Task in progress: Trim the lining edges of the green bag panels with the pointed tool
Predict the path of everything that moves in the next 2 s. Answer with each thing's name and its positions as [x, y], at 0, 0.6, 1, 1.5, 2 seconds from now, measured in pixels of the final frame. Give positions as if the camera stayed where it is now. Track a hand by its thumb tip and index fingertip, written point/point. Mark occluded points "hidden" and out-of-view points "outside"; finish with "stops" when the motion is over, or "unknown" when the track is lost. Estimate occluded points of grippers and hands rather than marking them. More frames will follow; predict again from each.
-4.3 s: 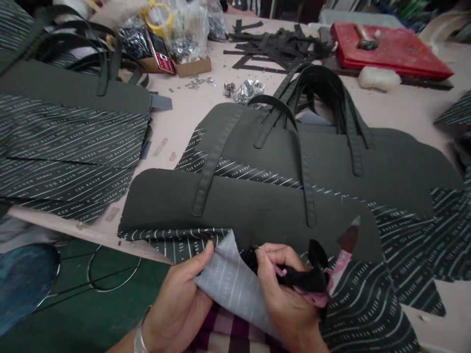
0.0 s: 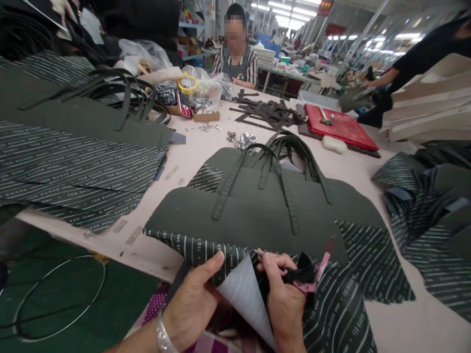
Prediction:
left hand: [224, 252]/[226, 250] [222, 245]/[228, 245] [228, 244]/[236, 248] [228, 245]/[236, 249] [230, 242]/[238, 249]

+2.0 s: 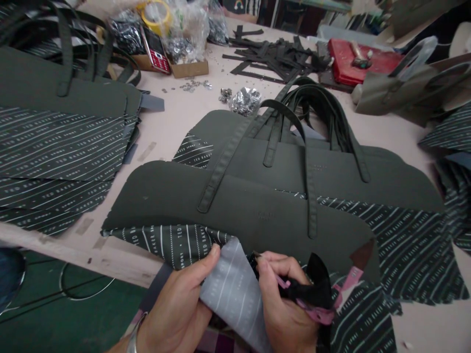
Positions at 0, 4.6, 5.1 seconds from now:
pointed trimming tool with pink and black wrapping: [318, 294] hidden [327, 302]
green bag panel with striped lining: [247, 243] [13, 101] [13, 101]
green bag panel with striped lining: [316, 186] [234, 256] [223, 281]
left hand: [225, 241]/[237, 251] [246, 158]/[242, 145] [88, 215]/[134, 186]

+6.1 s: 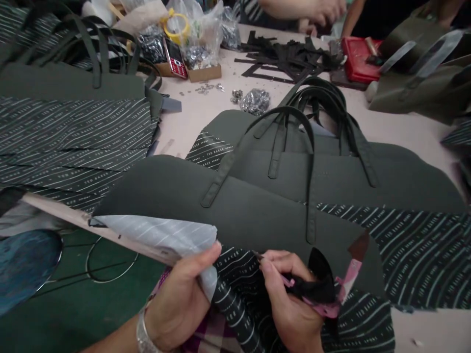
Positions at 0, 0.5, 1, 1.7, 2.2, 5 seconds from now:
pointed trimming tool with pink and black wrapping: [320, 291] [326, 295] [326, 298] [329, 299] [328, 299] [358, 304]
green bag panel with striped lining: [247, 243] [242, 251] [243, 252] [243, 253] [240, 254] [88, 115]
green bag panel with striped lining: [324, 194] [324, 194] [324, 194] [324, 194] [324, 194] [251, 234]
left hand: [226, 240]/[228, 246] [241, 242]/[241, 253] [239, 241]/[240, 256] [235, 242]/[239, 260] [237, 241]/[242, 257] [148, 216]/[146, 195]
right hand: [268, 260]/[270, 280] [271, 260]/[271, 279] [271, 264]/[273, 284] [274, 264]/[274, 285] [273, 265]/[275, 286] [303, 267]/[291, 284]

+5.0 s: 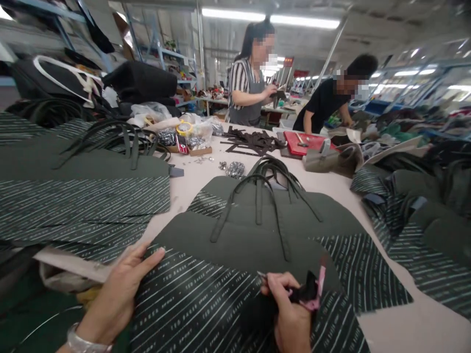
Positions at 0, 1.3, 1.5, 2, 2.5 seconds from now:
pointed trimming tool with pink and black wrapping: [305, 294] [295, 287] [301, 290] stops
green bag panel with striped lining: [239, 270] [252, 263] stops
left hand: [171, 250]/[166, 238] [236, 257]/[245, 270] [234, 257]/[244, 269] [234, 260]/[242, 275] [234, 263]/[241, 274]
right hand: [272, 276]/[269, 297] [263, 272]/[261, 289] [267, 274]/[265, 289] [264, 271]/[261, 288] [264, 274]/[260, 288]

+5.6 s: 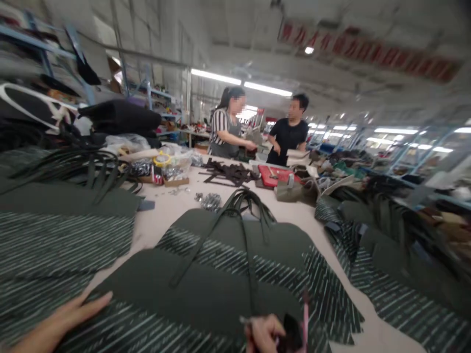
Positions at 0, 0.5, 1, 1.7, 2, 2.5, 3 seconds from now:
pointed trimming tool with pink and black wrapping: hidden [267, 338] [261, 348] [254, 348] outside outside outside
green bag panel with striped lining: hidden [208, 312] [210, 309] [206, 303] [207, 302] [209, 305] [208, 299]

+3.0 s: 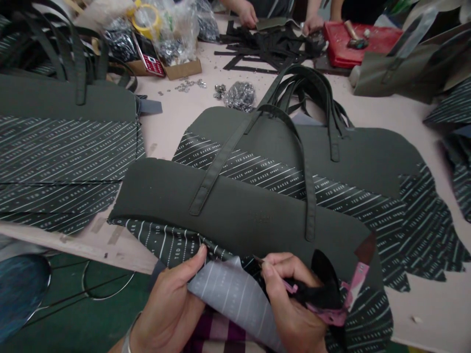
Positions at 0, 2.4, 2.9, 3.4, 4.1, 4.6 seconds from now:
pointed trimming tool with pink and black wrapping: [325, 296] hidden hidden [347, 288] [348, 261] [304, 255]
green bag panel with striped lining: [250, 249] [42, 139] stops
green bag panel with striped lining: [294, 175] [295, 172] [229, 225] [248, 222] [251, 225] [241, 228]
left hand: [210, 243]/[220, 239] [169, 120]/[174, 130] [100, 201]/[101, 189] [176, 235]/[182, 226] [209, 227]/[213, 220] [208, 229]/[215, 220]

